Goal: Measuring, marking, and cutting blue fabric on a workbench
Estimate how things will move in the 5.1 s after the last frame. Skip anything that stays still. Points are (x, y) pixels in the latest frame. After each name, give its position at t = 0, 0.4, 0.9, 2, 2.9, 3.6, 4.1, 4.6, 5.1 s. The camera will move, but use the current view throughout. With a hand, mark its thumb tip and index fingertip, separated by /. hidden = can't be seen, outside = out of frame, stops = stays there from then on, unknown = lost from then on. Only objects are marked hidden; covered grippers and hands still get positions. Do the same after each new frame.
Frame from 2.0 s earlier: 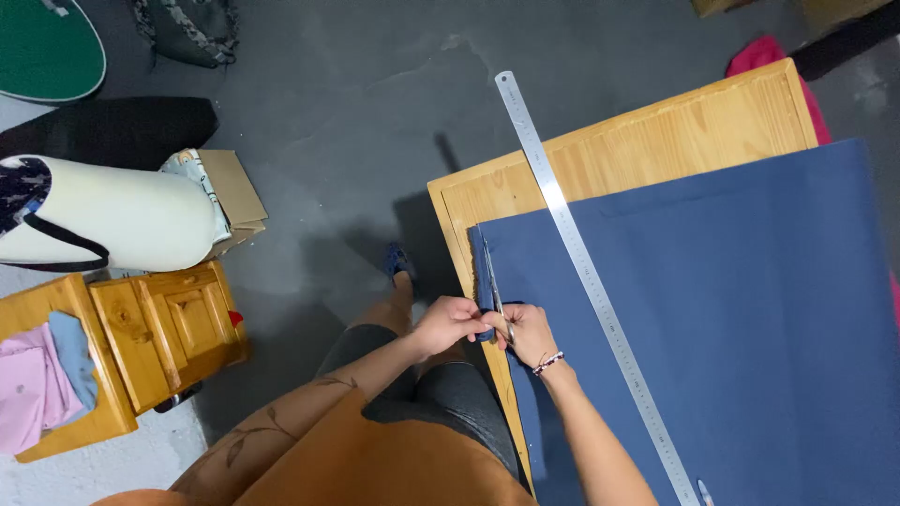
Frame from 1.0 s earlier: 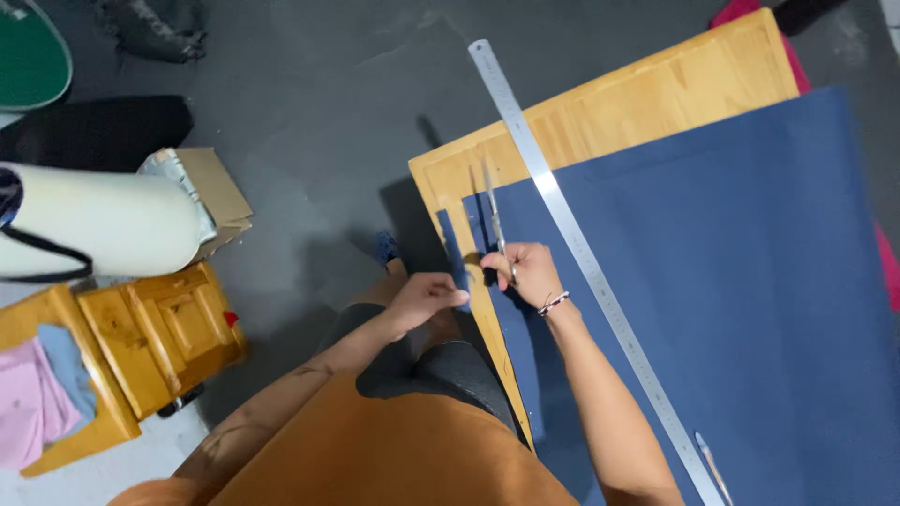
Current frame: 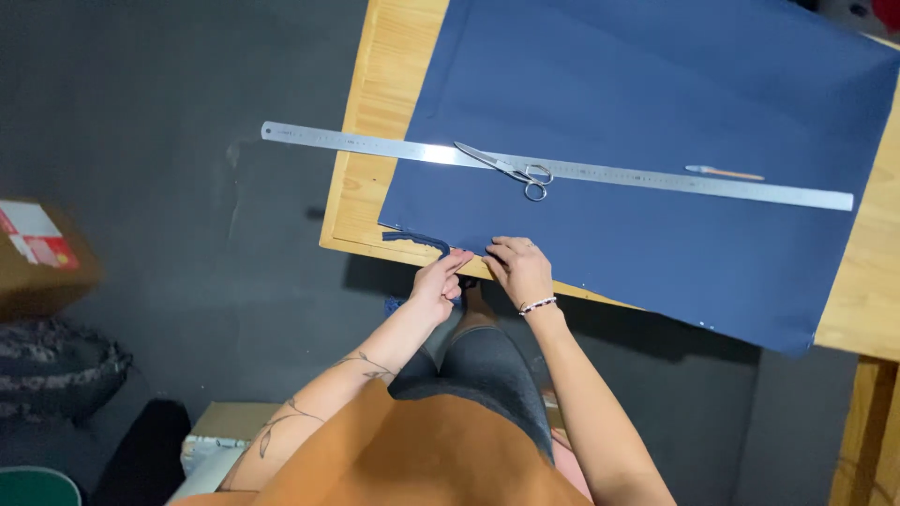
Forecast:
navy fabric offcut strips: (433, 247) (432, 251) (580, 251) (732, 224) (691, 228) (698, 238) (715, 242) outside outside
left hand: (463, 258)/(462, 251) (457, 265)/(460, 271) (548, 225)/(529, 199) (606, 236)/(600, 246) (551, 273)/(550, 274) (646, 242)/(638, 241) (683, 240)/(677, 242) outside outside
right hand: (486, 258)/(488, 251) (473, 264)/(478, 252) (616, 261)/(615, 260) (750, 191)/(745, 195) (638, 242)/(639, 230) (693, 238)/(720, 227) (711, 232)/(713, 224) outside outside

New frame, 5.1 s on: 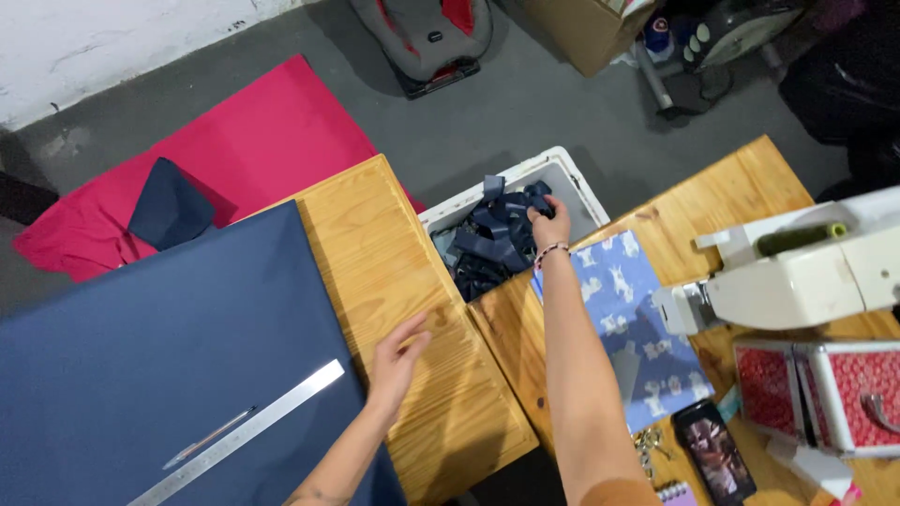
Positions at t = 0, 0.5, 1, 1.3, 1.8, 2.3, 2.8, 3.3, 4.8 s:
navy fabric offcut strips: (534, 205) (492, 215) hidden hidden hidden hidden hidden hidden hidden
orange pen with clear cap: (210, 437) (210, 437) (210, 437) (209, 435) (370, 399) (361, 474) stops
left hand: (428, 336)/(424, 311) (360, 401)/(368, 391) outside outside outside outside outside outside outside
right hand: (530, 206)/(545, 196) (472, 275)/(471, 270) (237, 443)/(233, 435) (224, 431)/(214, 424) (386, 405)/(376, 399) outside outside outside outside

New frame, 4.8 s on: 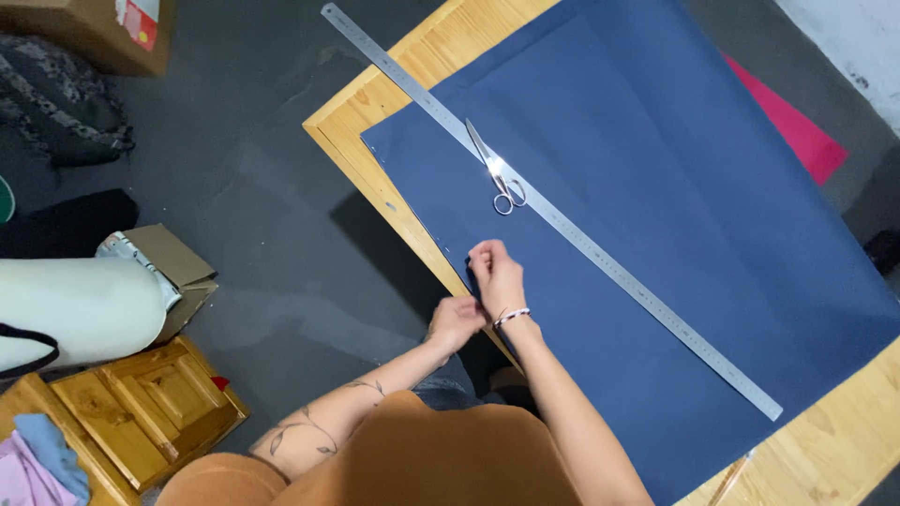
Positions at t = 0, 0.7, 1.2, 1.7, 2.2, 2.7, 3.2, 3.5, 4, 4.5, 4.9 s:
large navy fabric sheet: (633, 239) (633, 223) (633, 223) (627, 192) (628, 194) (632, 204) (635, 216) (624, 236) stops
left hand: (489, 322)/(490, 309) (454, 248)/(448, 242) (452, 251)/(445, 239) (391, 150)/(380, 147) (396, 151)/(393, 148) (405, 155)/(399, 149) (407, 155)/(402, 150) (444, 179)/(419, 135) (600, 456)/(616, 454) (678, 499)/outside (640, 450)/(672, 454)
right hand: (472, 253)/(475, 256) (445, 234)/(447, 233) (433, 169)/(433, 181) (394, 132)/(391, 130) (389, 136)/(391, 138) (406, 137)/(406, 142) (416, 79)/(415, 83) (531, 123)/(530, 124) outside outside outside

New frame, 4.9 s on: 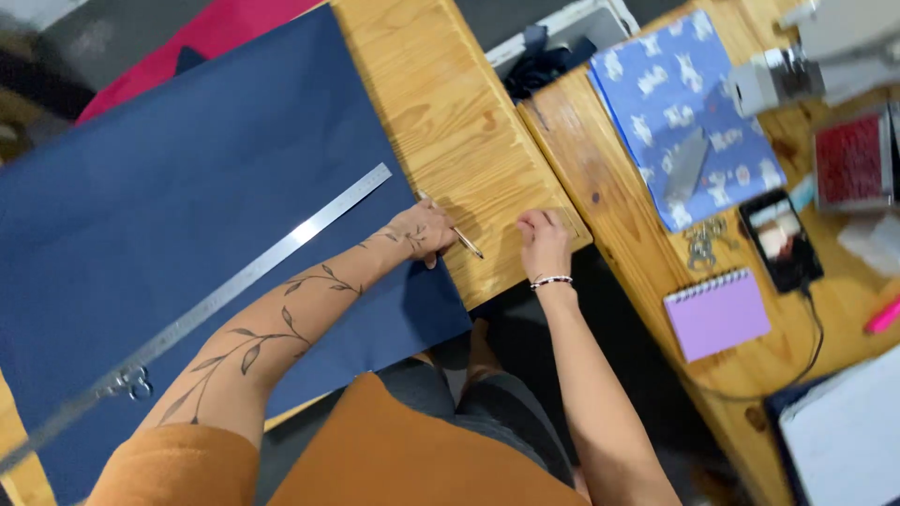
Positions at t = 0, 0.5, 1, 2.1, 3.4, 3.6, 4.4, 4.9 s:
large navy fabric sheet: (218, 253) (216, 213) (217, 213) (208, 229) (167, 252) (177, 260) (130, 278) (134, 253)
long steel ruler: (183, 325) (183, 325) (183, 325) (197, 314) (165, 305) (155, 291) stops
orange pen with clear cap: (460, 235) (460, 235) (460, 235) (448, 214) (635, 182) stops
small translucent plastic bottle: (686, 166) (686, 166) (686, 166) (686, 166) (686, 166) (686, 166) (388, 250) (359, 256)
left hand: (430, 274)/(441, 242) (430, 267)/(432, 244) (432, 243)/(433, 235) (317, 270)/(297, 239) (230, 278)/(218, 254) (260, 320)/(217, 286) (282, 310)/(238, 275) (370, 295)/(307, 227)
right hand: (519, 222)/(520, 221) (421, 289)/(421, 286) (421, 257)/(423, 255) (466, 230)/(471, 222) (450, 262)/(449, 256) (560, 201)/(581, 188) (409, 270)/(398, 246) (380, 256)/(360, 243)

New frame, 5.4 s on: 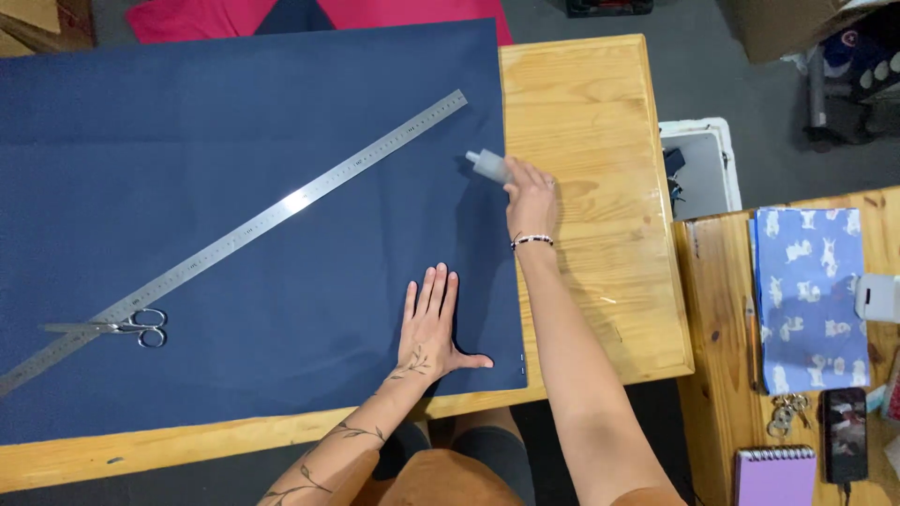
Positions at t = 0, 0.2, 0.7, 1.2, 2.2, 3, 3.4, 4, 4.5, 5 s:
large navy fabric sheet: (260, 225) (253, 244) (283, 237) (296, 193) stops
small translucent plastic bottle: (494, 167) (486, 222) (507, 159) (522, 68) (518, 95) (519, 99) (510, 142) (518, 101) (521, 232) (496, 218)
left hand: (491, 369)/(456, 275) (480, 416)/(452, 316) (479, 406)/(458, 332) (472, 389)/(457, 333) (509, 187)/(497, 115) (510, 189)/(498, 118) (506, 198)/(492, 121) (510, 208)/(486, 114) (504, 203)/(478, 110) (480, 282)/(454, 208)
right hand: (508, 185)/(507, 160) (504, 241)/(501, 215) (523, 183)/(520, 153) (534, 94)/(534, 62) (525, 117)/(529, 89) (523, 122)/(529, 95) (517, 164)/(522, 138) (526, 117)/(530, 95) (539, 254)/(536, 230) (509, 233)/(507, 211)

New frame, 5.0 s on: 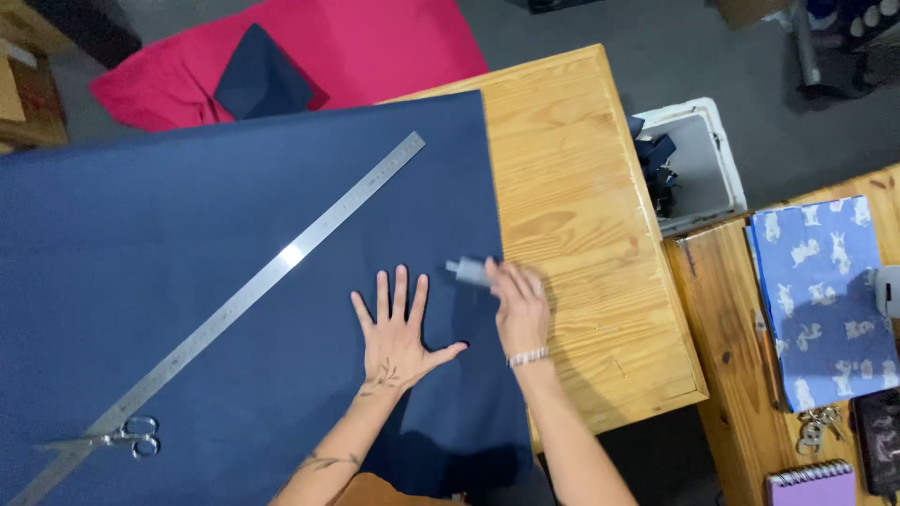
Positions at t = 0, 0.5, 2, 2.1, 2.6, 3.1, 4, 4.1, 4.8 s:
large navy fabric sheet: (260, 309) (254, 330) (272, 314) (270, 311) (270, 311) (270, 311) (292, 313) (290, 330) (245, 365)
small translucent plastic bottle: (475, 273) (478, 278) (511, 401) (508, 399) (482, 242) (521, 422) (762, 376) stops
left hand: (466, 348)/(426, 276) (470, 364)/(428, 280) (512, 482)/(505, 468) (533, 500)/(543, 446) (522, 489)/(541, 451) (500, 447)/(505, 424) (529, 416)/(530, 405) (534, 422)/(533, 407) (427, 455)/(438, 441)
right hand: (492, 285)/(486, 263) (493, 291)/(490, 271) (524, 413)/(529, 385) (524, 416)/(524, 390) (499, 258)/(500, 238) (529, 439)/(533, 428) (739, 397)/(778, 384) (715, 395)/(736, 380) (530, 423)/(544, 410)

